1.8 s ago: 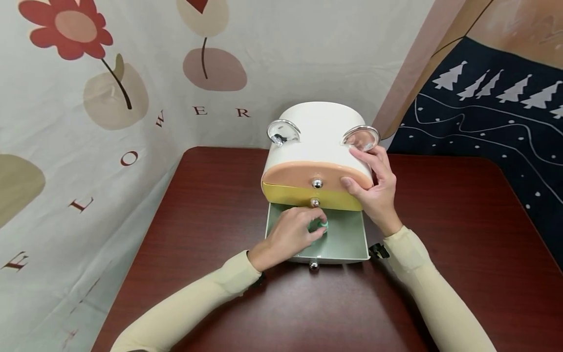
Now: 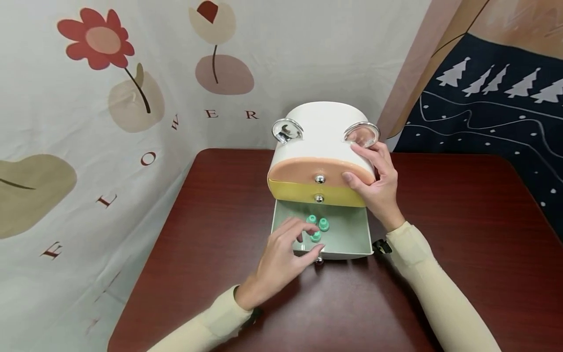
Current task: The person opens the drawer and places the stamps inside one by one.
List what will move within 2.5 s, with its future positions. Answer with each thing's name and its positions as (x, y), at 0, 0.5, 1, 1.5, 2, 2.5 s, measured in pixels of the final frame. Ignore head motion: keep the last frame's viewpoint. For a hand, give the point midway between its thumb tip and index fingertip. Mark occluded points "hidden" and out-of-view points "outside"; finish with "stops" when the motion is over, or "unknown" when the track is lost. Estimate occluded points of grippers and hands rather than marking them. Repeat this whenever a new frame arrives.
pale green drawer: (322, 233) (322, 231) (321, 231) (318, 224) (318, 215) (318, 210)
left hand: (313, 242) (310, 263) (313, 261) (309, 246) (310, 225) (311, 216)

